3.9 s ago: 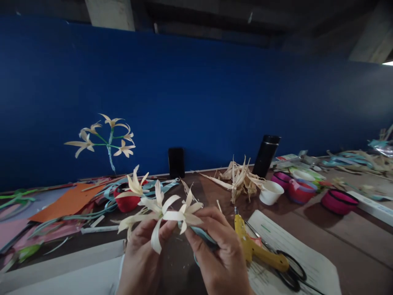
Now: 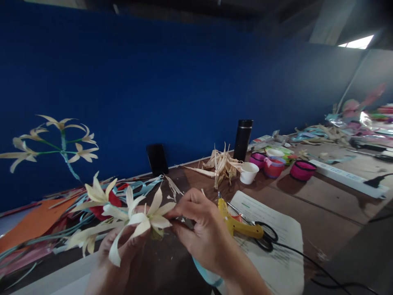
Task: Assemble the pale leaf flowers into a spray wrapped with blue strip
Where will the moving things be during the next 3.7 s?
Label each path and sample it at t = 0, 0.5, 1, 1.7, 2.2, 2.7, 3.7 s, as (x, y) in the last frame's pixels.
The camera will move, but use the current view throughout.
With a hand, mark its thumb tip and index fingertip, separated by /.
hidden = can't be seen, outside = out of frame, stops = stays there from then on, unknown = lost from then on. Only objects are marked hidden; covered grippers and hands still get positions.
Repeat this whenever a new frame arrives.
pale leaf flower spray: (132, 220) (133, 220) (135, 220) (137, 218) (140, 218) (143, 215) (149, 208)
light blue wrapping strip: (206, 272) (205, 281) (197, 277) (189, 270) (191, 266) (187, 265) (189, 263)
right hand: (172, 225)/(164, 220) (171, 221)/(170, 226) (174, 217)/(172, 224) (169, 214)/(164, 220) (168, 218)/(163, 218) (166, 226)/(160, 218) (168, 215)/(161, 208)

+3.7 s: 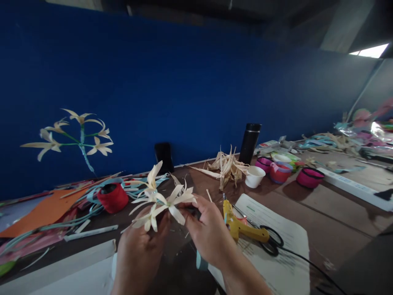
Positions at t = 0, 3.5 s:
right hand: (180, 211)/(173, 205) (157, 164)/(172, 159)

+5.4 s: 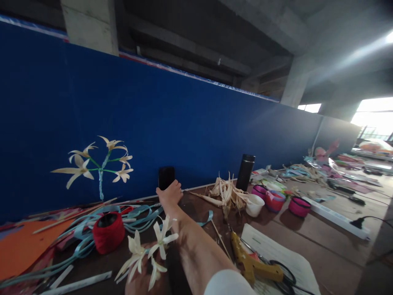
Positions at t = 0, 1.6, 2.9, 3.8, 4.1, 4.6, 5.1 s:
light blue wrapping strip: (204, 221) hidden (185, 228) (189, 227) stops
right hand: (159, 189)/(175, 182) (180, 173)/(186, 171) (166, 189)/(177, 185) (174, 188)/(179, 187) stops

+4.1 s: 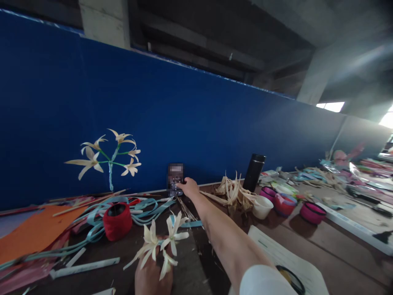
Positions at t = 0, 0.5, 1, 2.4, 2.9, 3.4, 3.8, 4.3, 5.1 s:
pale leaf flower spray: (160, 243) (161, 243) (160, 243) (162, 244) (163, 246) (156, 239) (151, 236) (150, 238) (159, 250)
light blue wrapping strip: (192, 224) (192, 224) (195, 223) (196, 224) (198, 224) (196, 230) (182, 238) (185, 257) (184, 278)
left hand: (167, 248)/(167, 240) (167, 248)/(169, 241) (167, 249)/(166, 241) (167, 248)/(170, 241) (167, 255)/(171, 245) (173, 250)/(172, 247) (168, 244)/(162, 260) (161, 258)/(159, 255) (169, 271)/(170, 269)

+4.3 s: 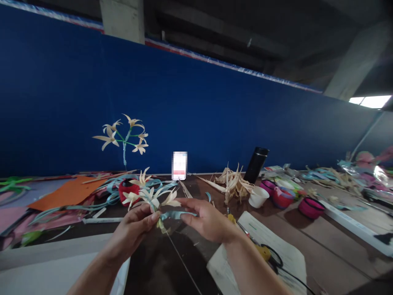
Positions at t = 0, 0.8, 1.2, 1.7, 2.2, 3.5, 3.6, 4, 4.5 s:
pale leaf flower spray: (152, 199) (158, 209) (159, 210) (157, 206) (153, 202) (163, 210) (163, 210) (165, 207) (164, 206)
light blue wrapping strip: (177, 215) (175, 229) (175, 230) (177, 233) (178, 221) (190, 251) (190, 251) (186, 252) (182, 252)
left hand: (159, 214)/(158, 214) (165, 224)/(166, 225) (164, 223)/(165, 224) (162, 220)/(163, 219) (158, 217)/(161, 216) (170, 221)/(170, 224) (170, 221)/(170, 223) (167, 219)/(167, 221) (167, 216)/(166, 215)
right hand: (182, 216)/(172, 202) (179, 232)/(179, 229) (173, 237)/(170, 222) (176, 242)/(175, 224) (184, 222)/(187, 220) (174, 221)/(174, 219) (173, 220)/(175, 219) (172, 218)/(177, 221) (170, 216)/(173, 218)

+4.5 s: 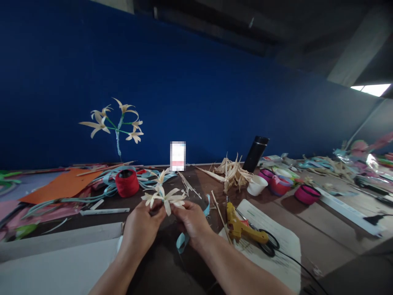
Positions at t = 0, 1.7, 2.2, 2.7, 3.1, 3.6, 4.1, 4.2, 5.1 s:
light blue wrapping strip: (182, 240) (185, 228) (208, 198) (209, 197) (209, 197) (208, 196) (208, 197) (207, 196) (195, 230)
left hand: (167, 206)/(166, 205) (166, 203)/(165, 199) (164, 214)/(167, 212) (166, 212)/(166, 210) (167, 217)/(167, 212) (174, 211)/(168, 214) unknown
right hand: (169, 206)/(173, 208) (175, 204)/(173, 206) (177, 207)/(172, 208) (178, 209)/(174, 212) (179, 207)/(176, 212) (178, 208)/(175, 211) (183, 207)/(179, 211) stops

